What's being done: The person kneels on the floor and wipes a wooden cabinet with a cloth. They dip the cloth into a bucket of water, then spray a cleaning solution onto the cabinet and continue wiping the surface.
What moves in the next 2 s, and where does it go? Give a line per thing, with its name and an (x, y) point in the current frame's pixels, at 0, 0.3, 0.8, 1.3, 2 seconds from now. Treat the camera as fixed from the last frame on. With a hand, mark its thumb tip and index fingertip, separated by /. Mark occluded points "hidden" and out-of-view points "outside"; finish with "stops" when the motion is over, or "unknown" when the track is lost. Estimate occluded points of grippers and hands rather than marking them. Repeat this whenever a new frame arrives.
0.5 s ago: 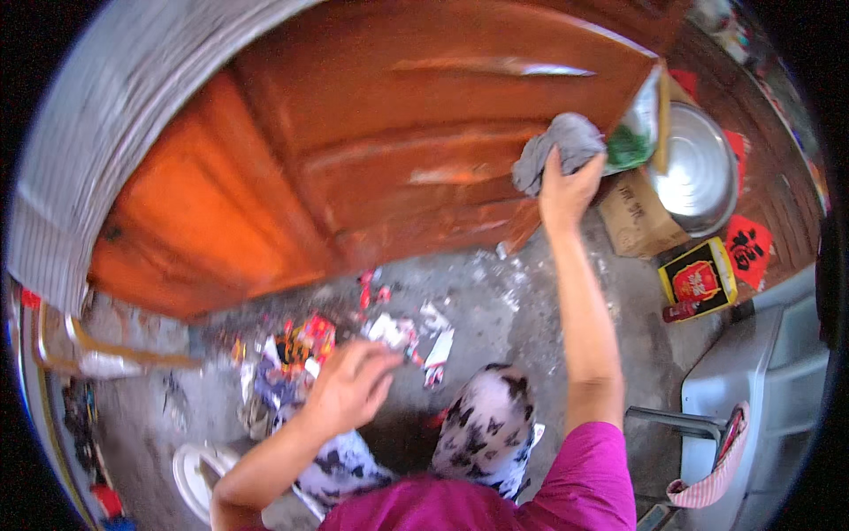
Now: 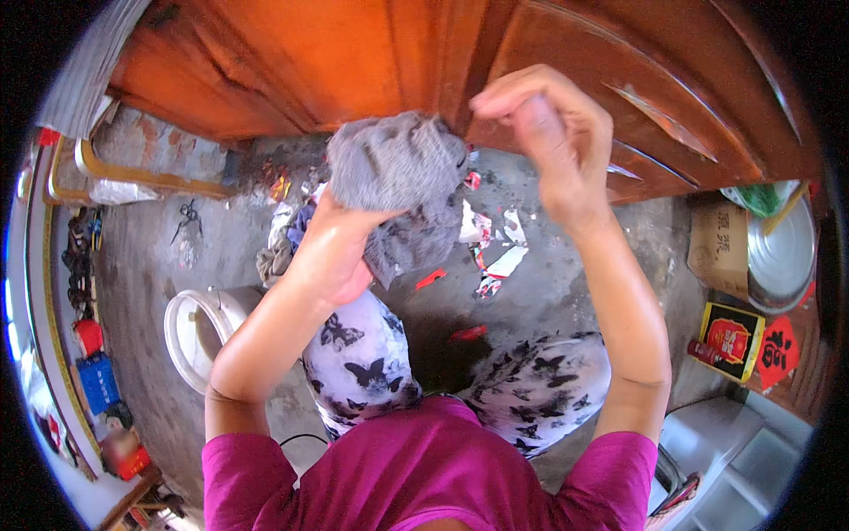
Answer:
grey cloth: (397, 183) (228, 198) (449, 184) (533, 194) (528, 208)
left hand: (411, 182)/(403, 135) (243, 225)/(231, 188) (189, 315)/(195, 317) (262, 324)/(264, 326) (202, 357)/(190, 338)
right hand: (496, 121)/(479, 115) (414, 155)/(400, 118) (468, 161)/(449, 122) (555, 167)/(538, 137) (552, 184)/(538, 153)

